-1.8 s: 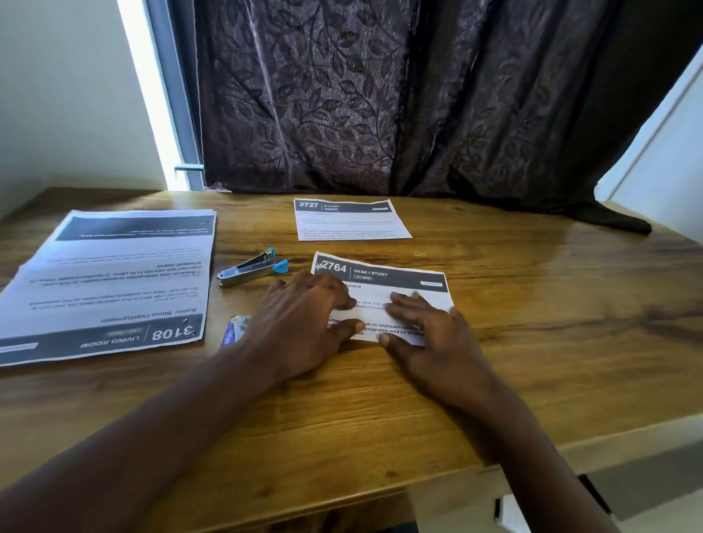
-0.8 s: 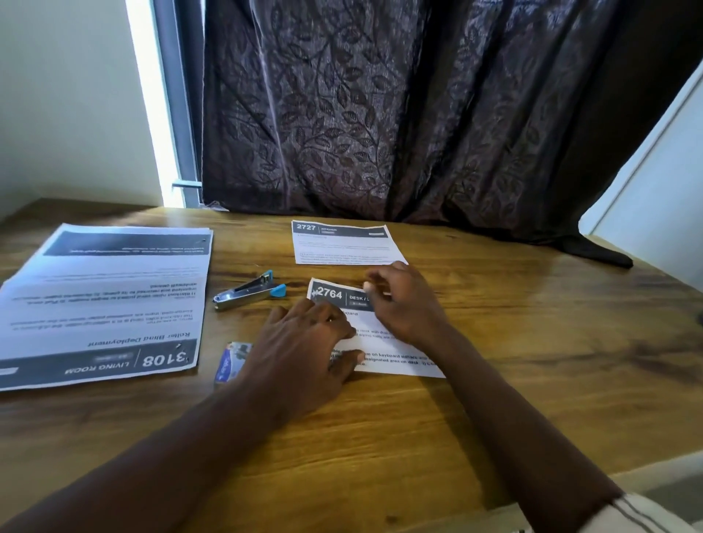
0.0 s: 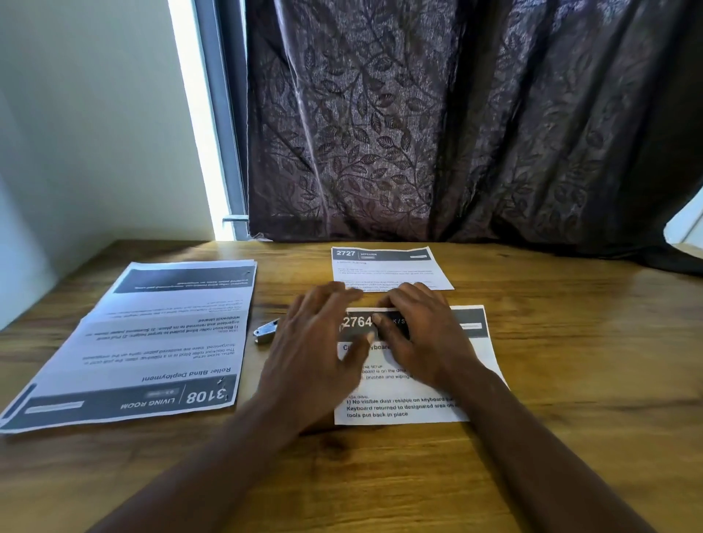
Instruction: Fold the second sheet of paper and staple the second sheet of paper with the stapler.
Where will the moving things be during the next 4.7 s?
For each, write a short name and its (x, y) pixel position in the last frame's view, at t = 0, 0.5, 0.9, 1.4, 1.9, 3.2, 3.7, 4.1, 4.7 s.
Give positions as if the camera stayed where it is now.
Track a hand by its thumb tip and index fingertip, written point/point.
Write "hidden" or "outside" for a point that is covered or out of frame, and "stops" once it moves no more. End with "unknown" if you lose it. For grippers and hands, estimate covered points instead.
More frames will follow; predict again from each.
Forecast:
printed paper sheet numbered 2764: (415, 360) (413, 375) (410, 371) (407, 369) (398, 368) (395, 372) (398, 373) (398, 373) (403, 376)
metal stapler with blue tips: (270, 329) (301, 316) (294, 315) (303, 299) (310, 309) (282, 308) (287, 319) (293, 303) (304, 295)
left hand: (371, 334)/(361, 289) (336, 314)/(332, 292) (303, 320)/(303, 302) (300, 318)/(302, 281) (310, 318)/(316, 287) (287, 298)/(294, 290) (302, 320)/(299, 300) (293, 294)/(296, 289) (296, 294)/(309, 278)
right hand: (375, 314)/(377, 312) (362, 330)/(363, 326) (361, 325)/(360, 322) (356, 324)/(355, 315) (347, 329)/(346, 310) (339, 335)/(338, 316) (348, 322)/(346, 323) (345, 334)/(344, 321) (339, 333)/(334, 318)

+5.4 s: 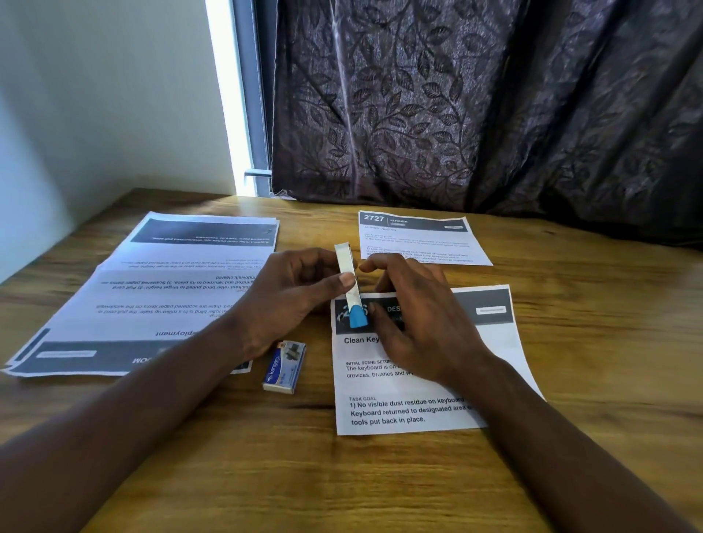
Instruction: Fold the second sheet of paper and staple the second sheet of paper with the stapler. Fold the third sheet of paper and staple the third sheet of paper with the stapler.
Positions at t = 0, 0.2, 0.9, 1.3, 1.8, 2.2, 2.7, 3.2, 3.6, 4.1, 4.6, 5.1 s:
printed paper sheet numbered 2764: (431, 354) (430, 355) (432, 355) (439, 356) (437, 339) (418, 207) (423, 236) stops
metal stapler with blue tips: (350, 285) (347, 286) (349, 277) (311, 271) (309, 284) (308, 294) stops
left hand: (349, 279)/(355, 269) (347, 280)/(356, 275) (347, 271)/(358, 267) (326, 274)/(321, 233) (384, 287)/(380, 279) (360, 191)/(364, 194) (386, 217)/(367, 212) (394, 260)/(371, 233) (394, 255)/(373, 222) (222, 233)/(192, 213) (162, 262)/(130, 229) (168, 247)/(143, 207)
right hand: (369, 309)/(363, 264) (356, 309)/(359, 265) (359, 308)/(361, 266) (380, 305)/(372, 299) (400, 260)/(399, 256) (494, 250)/(510, 228) (474, 263)/(480, 247) (470, 263)/(482, 243) (460, 260)/(479, 240) (360, 295)/(357, 259) (233, 265)/(256, 243) (248, 246)/(261, 248)

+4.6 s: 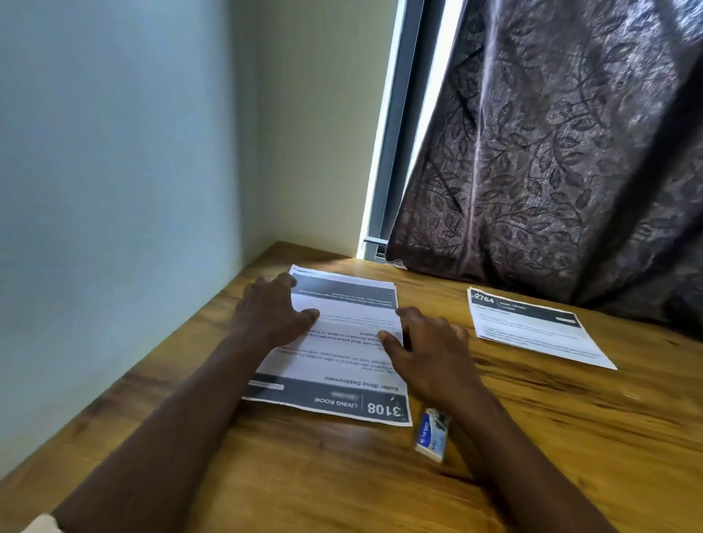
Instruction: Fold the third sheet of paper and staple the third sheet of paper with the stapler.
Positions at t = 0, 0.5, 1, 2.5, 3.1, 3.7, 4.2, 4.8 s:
printed paper sheet numbered 3108: (337, 335) (340, 333) (377, 349) (604, 448) (593, 437) (594, 435) (584, 433) (577, 431)
left hand: (318, 313)/(294, 281) (328, 302)/(312, 266) (425, 278)/(415, 233) (489, 422)/(506, 417) (554, 443)/(550, 431) (508, 431)/(494, 419) (554, 443)/(540, 404) (557, 447)/(546, 406)
right hand: (381, 327)/(394, 309) (392, 311)/(402, 315) (408, 262)/(415, 257) (669, 445)/(692, 422) (592, 457)/(569, 425) (590, 460)/(574, 427) (583, 459)/(581, 431) (658, 428)/(655, 405)

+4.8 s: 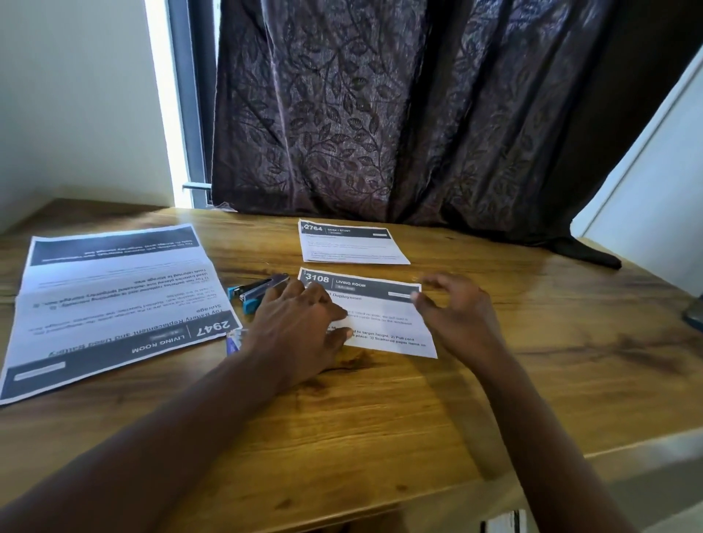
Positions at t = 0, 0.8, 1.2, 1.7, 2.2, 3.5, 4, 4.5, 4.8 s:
printed paper sheet numbered 3108: (362, 311) (359, 308) (360, 308) (355, 307) (353, 306) (349, 304) (343, 278) (346, 215) (354, 235)
metal stapler with blue tips: (258, 291) (257, 286) (256, 284) (282, 245) (287, 259) (259, 277) (253, 283) (248, 289) (248, 289)
left hand: (353, 329)/(350, 301) (322, 280)/(311, 262) (266, 287)/(261, 282) (289, 249)/(290, 240) (299, 254)/(301, 247) (284, 259)/(273, 257) (295, 266)/(295, 268) (299, 213)/(302, 212) (321, 225)/(312, 231)
right hand: (414, 293)/(416, 278) (331, 272)/(341, 266) (328, 279)/(332, 273) (317, 275)/(322, 265) (316, 271)/(319, 261) (328, 258)/(325, 257) (344, 236)/(350, 214) (397, 269)/(425, 241) (398, 265)/(419, 244)

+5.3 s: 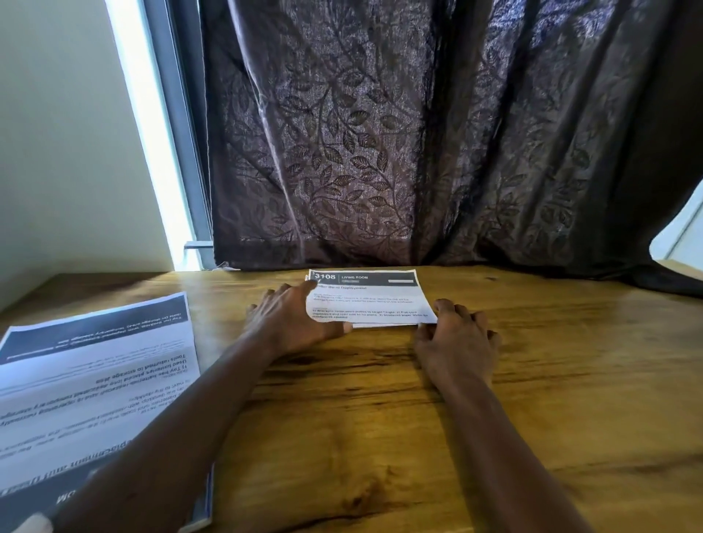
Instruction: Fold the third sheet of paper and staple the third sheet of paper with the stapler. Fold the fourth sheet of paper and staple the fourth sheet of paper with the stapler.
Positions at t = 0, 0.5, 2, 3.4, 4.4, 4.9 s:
printed paper sheet numbered 2947: (93, 396) (93, 396) (110, 393) (340, 267) (368, 420) (368, 420)
left hand: (353, 325)/(319, 283) (348, 328)/(322, 312) (55, 389)/(26, 367) (181, 179)/(196, 179) (297, 456)/(283, 350) (303, 452)/(345, 408)
right hand: (423, 320)/(436, 302) (421, 320)/(431, 306) (140, 371)/(180, 328) (457, 280)/(385, 325) (441, 413)/(441, 365) (389, 441)/(379, 396)

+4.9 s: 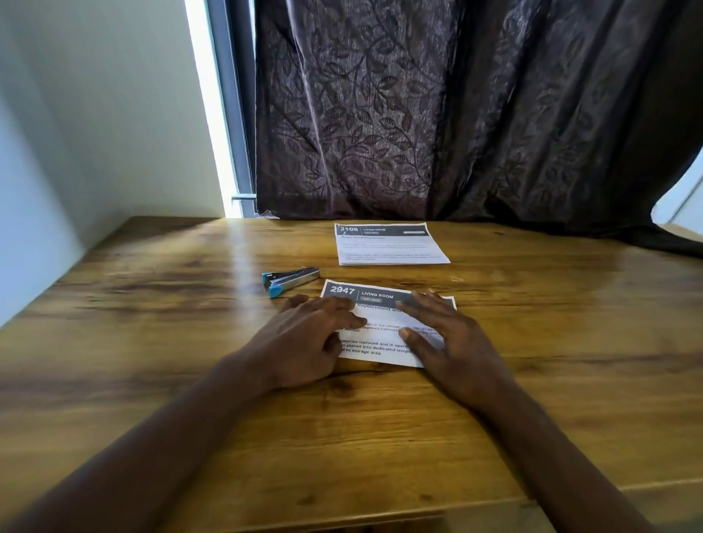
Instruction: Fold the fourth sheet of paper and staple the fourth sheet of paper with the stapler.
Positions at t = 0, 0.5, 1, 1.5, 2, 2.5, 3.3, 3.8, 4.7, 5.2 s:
printed paper sheet numbered 2947: (388, 324) (387, 321) (386, 323) (385, 320) (383, 323) (387, 318) (386, 317) (376, 317) (371, 319) (369, 320)
metal stapler with blue tips: (290, 280) (290, 280) (290, 280) (290, 280) (290, 280) (290, 280) (294, 277) (294, 254) (301, 266) (304, 264)
left hand: (343, 334)/(372, 310) (387, 370)/(391, 351) (335, 340)/(317, 346) (348, 338)/(342, 313) (347, 340)/(343, 315) (347, 333)/(340, 313) (297, 279)/(298, 266) (291, 261)/(297, 249) (304, 265)/(308, 262) (307, 263)/(313, 263)
right hand: (404, 330)/(398, 304) (403, 331)/(396, 311) (413, 331)/(402, 313) (391, 343)/(404, 310) (456, 346)/(465, 301) (345, 284)/(361, 277) (341, 286)/(348, 271) (330, 285)/(335, 273) (322, 290)/(326, 275) (321, 290)/(325, 273)

